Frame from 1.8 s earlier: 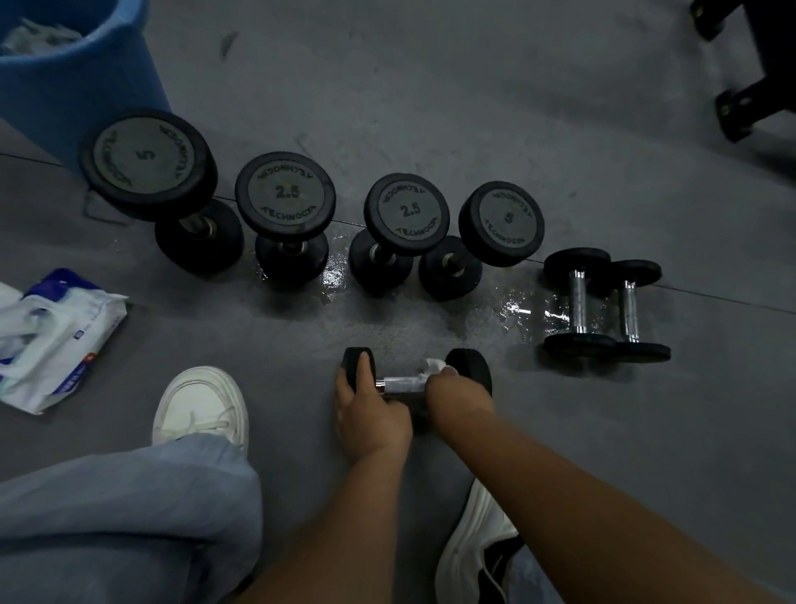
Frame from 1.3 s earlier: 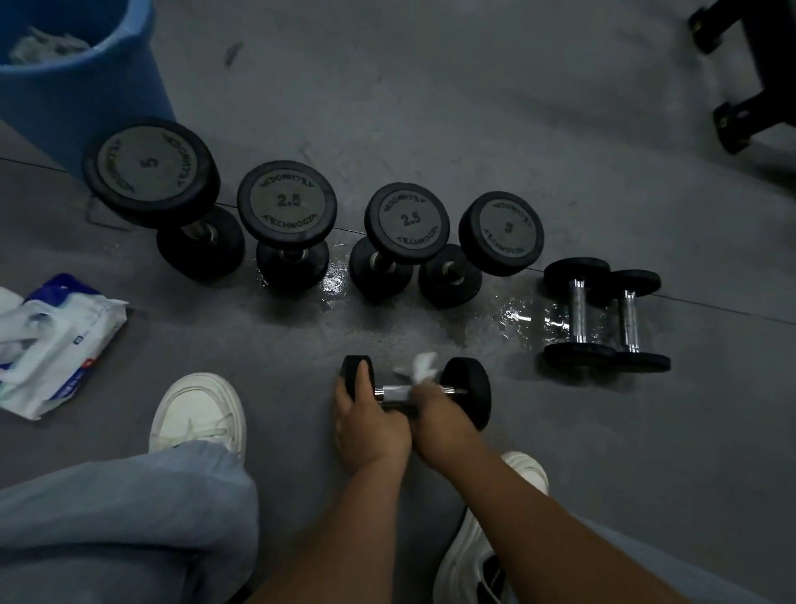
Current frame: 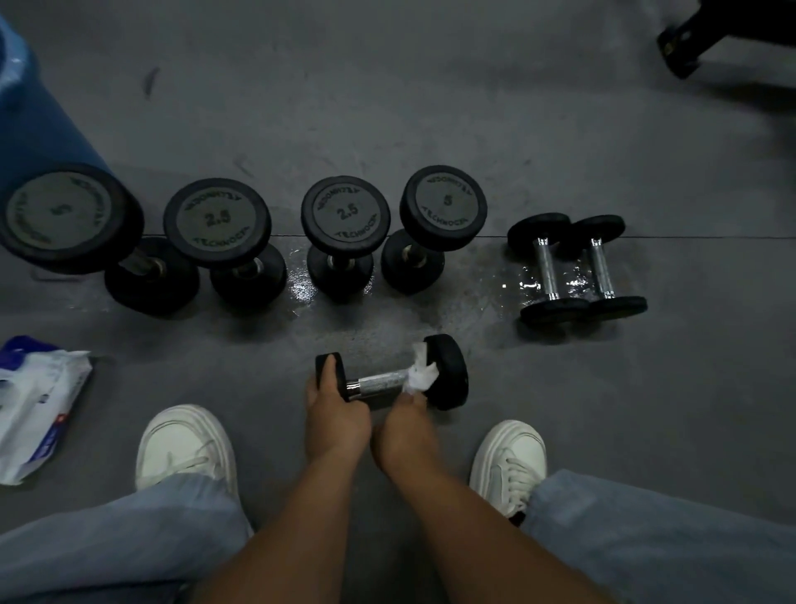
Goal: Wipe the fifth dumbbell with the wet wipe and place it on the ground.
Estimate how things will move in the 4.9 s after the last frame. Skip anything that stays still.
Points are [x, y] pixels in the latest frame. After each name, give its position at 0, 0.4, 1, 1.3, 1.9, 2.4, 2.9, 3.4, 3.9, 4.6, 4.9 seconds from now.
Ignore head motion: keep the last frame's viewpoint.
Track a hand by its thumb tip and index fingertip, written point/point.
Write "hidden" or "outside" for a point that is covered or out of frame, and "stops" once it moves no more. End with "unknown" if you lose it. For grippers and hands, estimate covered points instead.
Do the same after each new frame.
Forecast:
crumpled white wet wipe: [420, 371] [425, 352] [430, 366] [429, 366] [429, 361] [404, 344] [370, 387] [412, 351] [414, 369] [372, 419] [408, 378]
left hand: [350, 411]/[331, 354] [354, 402]/[333, 349] [364, 399]/[331, 347] [361, 398]/[330, 346] [367, 394]/[331, 347] [362, 379]/[337, 343] [361, 379]/[332, 341] [368, 378]/[335, 342] [368, 377]/[339, 343] [377, 378]/[341, 337] [373, 381]/[337, 338]
right hand: [386, 418]/[402, 390] [403, 411]/[413, 381] [405, 393]/[428, 359] [401, 393]/[422, 364] [398, 381]/[427, 349] [396, 392]/[398, 366] [384, 382]/[378, 384] [392, 399]/[409, 363] [397, 411]/[428, 372] [382, 399]/[386, 391] [401, 374]/[409, 368]

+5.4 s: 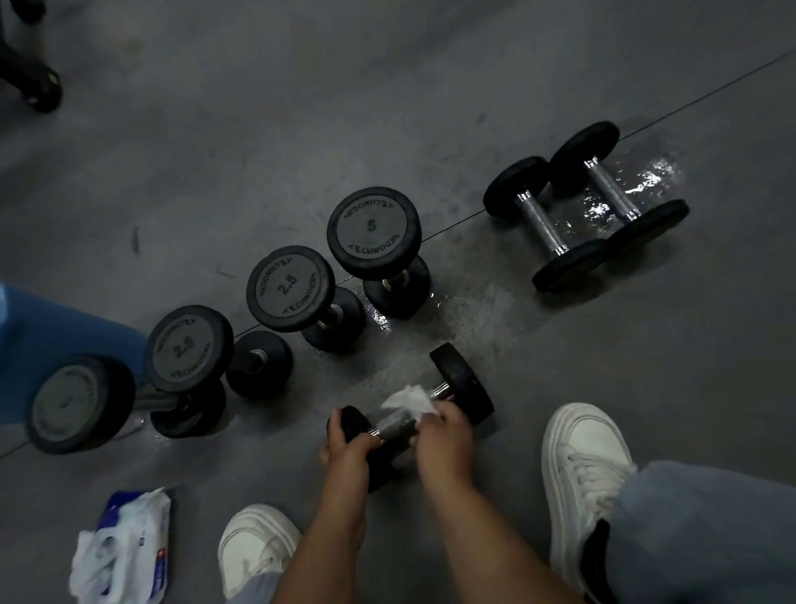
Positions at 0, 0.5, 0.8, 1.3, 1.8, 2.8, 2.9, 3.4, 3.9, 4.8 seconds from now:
small black dumbbell with chrome handle: [412, 411] [411, 411] [410, 414] [410, 417] [407, 436] [415, 460] [416, 460] [417, 462] [419, 473] [425, 485]
crumpled white wet wipe: [412, 401] [432, 400] [417, 391] [398, 394] [407, 411] [410, 459] [418, 430] [427, 412] [428, 419] [426, 466]
left hand: [378, 438]/[342, 400] [378, 438]/[340, 400] [376, 436]/[340, 400] [330, 418]/[369, 414] [322, 448]/[355, 454] [319, 503]/[351, 479] [320, 504]/[352, 480] [332, 502]/[353, 488] [333, 491]/[354, 507] [371, 513]/[365, 499]
right hand: [428, 423]/[419, 408] [422, 415]/[443, 388] [394, 448]/[391, 402] [404, 436]/[393, 412] [429, 472]/[402, 410] [432, 449]/[416, 454] [436, 438]/[428, 425] [436, 475]/[412, 427] [435, 458]/[418, 439] [409, 508]/[412, 481]

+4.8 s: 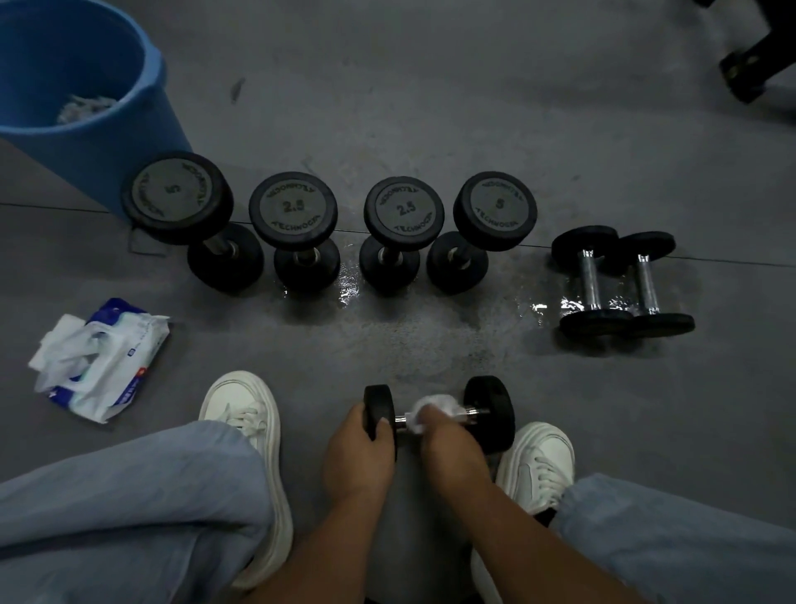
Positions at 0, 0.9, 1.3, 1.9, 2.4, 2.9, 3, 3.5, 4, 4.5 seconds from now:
small black dumbbell with chrome handle: [437, 418] [430, 348] [428, 341] [431, 360] [435, 388] [437, 408] [437, 411] [439, 418] [434, 382] [429, 355]
crumpled white wet wipe: [433, 408] [408, 340] [405, 336] [407, 349] [402, 386] [422, 404] [411, 409] [407, 416] [433, 371] [437, 341]
left hand: [384, 419]/[377, 409] [386, 342]/[362, 326] [373, 325]/[376, 335] [367, 341]/[370, 350] [363, 378]/[370, 387] [359, 400]/[369, 416] [363, 394]/[365, 417] [383, 393]/[372, 412] [380, 377]/[365, 367] [379, 351]/[373, 333]
right hand: [407, 433]/[411, 417] [396, 365]/[388, 361] [411, 353]/[397, 337] [410, 363]/[403, 359] [407, 409]/[405, 395] [410, 417]/[414, 421] [417, 419]/[412, 417] [417, 435]/[403, 428] [432, 382]/[426, 369] [444, 344]/[437, 333]

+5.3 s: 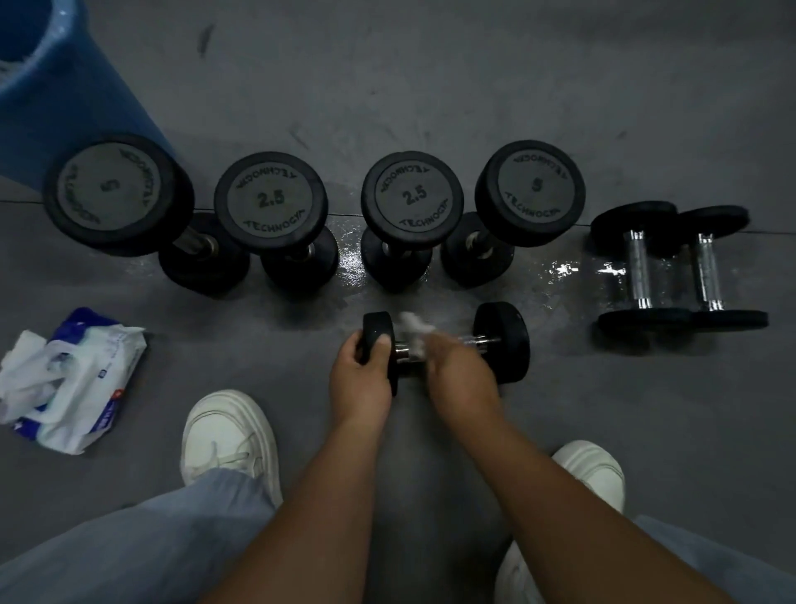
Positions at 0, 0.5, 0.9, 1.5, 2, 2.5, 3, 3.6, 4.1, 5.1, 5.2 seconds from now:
small black dumbbell with chrome handle: [444, 347] [447, 362] [450, 390] [456, 438] [456, 460] [456, 450] [453, 416] [449, 379] [446, 364] [447, 351] [447, 348]
crumpled white wet wipe: [415, 333] [405, 351] [456, 351] [472, 405] [437, 426] [426, 434] [474, 397] [450, 378] [448, 360] [453, 348] [442, 340]
left hand: [384, 337]/[371, 328] [360, 344]/[374, 365] [372, 375]/[374, 381] [361, 422]/[376, 443] [391, 430]/[390, 433] [388, 417]/[387, 422] [397, 401]/[374, 383] [403, 371]/[377, 349] [394, 336]/[380, 329] [398, 333]/[384, 321] [399, 327]/[389, 320]
right hand: [431, 348]/[418, 325] [413, 371]/[401, 355] [459, 370]/[451, 359] [462, 417]/[452, 405] [451, 445]/[427, 435] [441, 447]/[433, 440] [469, 409]/[464, 393] [464, 390]/[463, 362] [471, 348]/[460, 337] [428, 352]/[421, 342] [435, 340]/[422, 329]

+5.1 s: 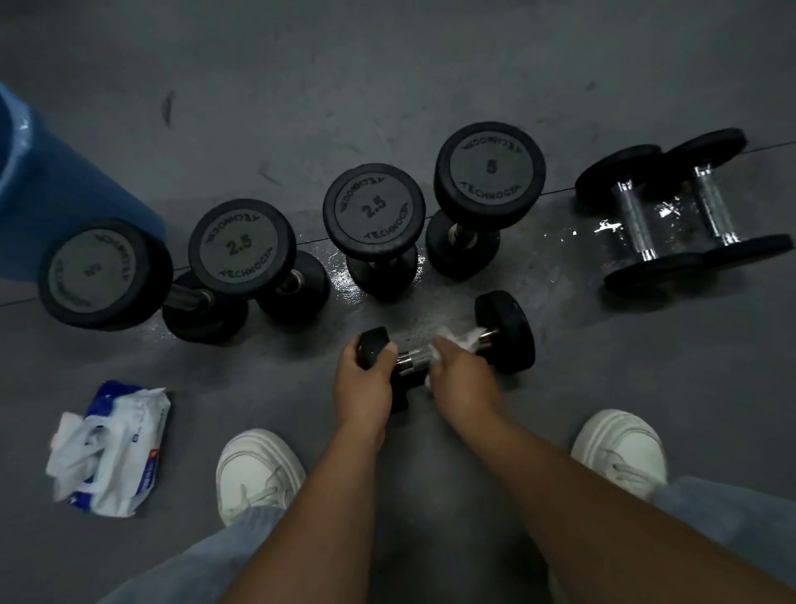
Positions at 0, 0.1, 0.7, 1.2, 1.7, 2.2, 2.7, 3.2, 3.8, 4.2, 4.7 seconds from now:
small black dumbbell with chrome handle: [445, 350] [444, 347] [443, 348] [444, 350] [443, 349] [445, 355] [456, 388] [462, 409] [465, 411] [469, 413] [474, 415]
crumpled white wet wipe: [454, 345] [440, 340] [447, 336] [439, 355] [436, 353] [452, 346] [455, 368] [435, 388] [434, 396] [452, 435] [448, 417]
left hand: [393, 344]/[377, 334] [393, 337]/[381, 332] [394, 340]/[378, 335] [394, 341]/[381, 337] [394, 340]/[374, 331] [396, 350]/[372, 334] [393, 397]/[379, 381] [388, 397]/[389, 411] [390, 408]/[384, 412] [411, 441]/[386, 399] [436, 473]/[404, 406]
right hand: [429, 355]/[421, 346] [432, 342]/[419, 333] [433, 344]/[427, 329] [429, 357]/[422, 340] [428, 352]/[431, 348] [455, 343]/[458, 350] [458, 373]/[450, 366] [439, 392]/[432, 390] [439, 401]/[435, 392] [454, 437]/[456, 436] [447, 428]/[442, 419]

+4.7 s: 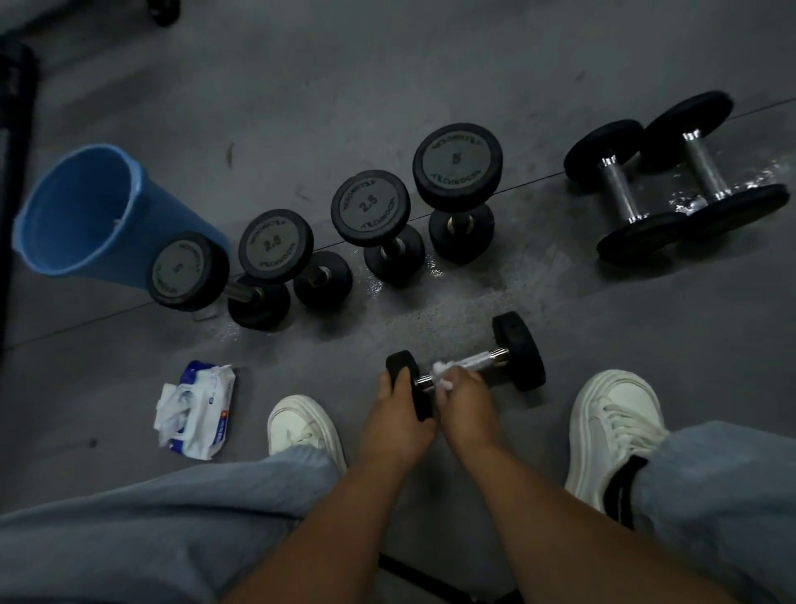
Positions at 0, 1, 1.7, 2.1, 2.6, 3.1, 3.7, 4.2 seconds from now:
small black dumbbell with chrome handle: [463, 369] [468, 382] [470, 387] [464, 372] [457, 349] [450, 327] [440, 310] [444, 317]
crumpled white wet wipe: [444, 374] [479, 364] [450, 389] [461, 365] [468, 335] [438, 331] [448, 320] [429, 332]
left hand: [429, 416]/[404, 363] [423, 453]/[406, 385] [426, 470]/[415, 390] [415, 441]/[402, 366] [413, 415]/[395, 345] [404, 375]/[384, 317] [395, 357]/[369, 304] [395, 369]/[379, 323]
right hand: [442, 382]/[439, 376] [473, 372]/[469, 372] [447, 397]/[438, 398] [455, 376]/[449, 370] [465, 337]/[460, 334] [435, 342]/[431, 326] [443, 327]/[437, 318] [427, 337]/[421, 333]

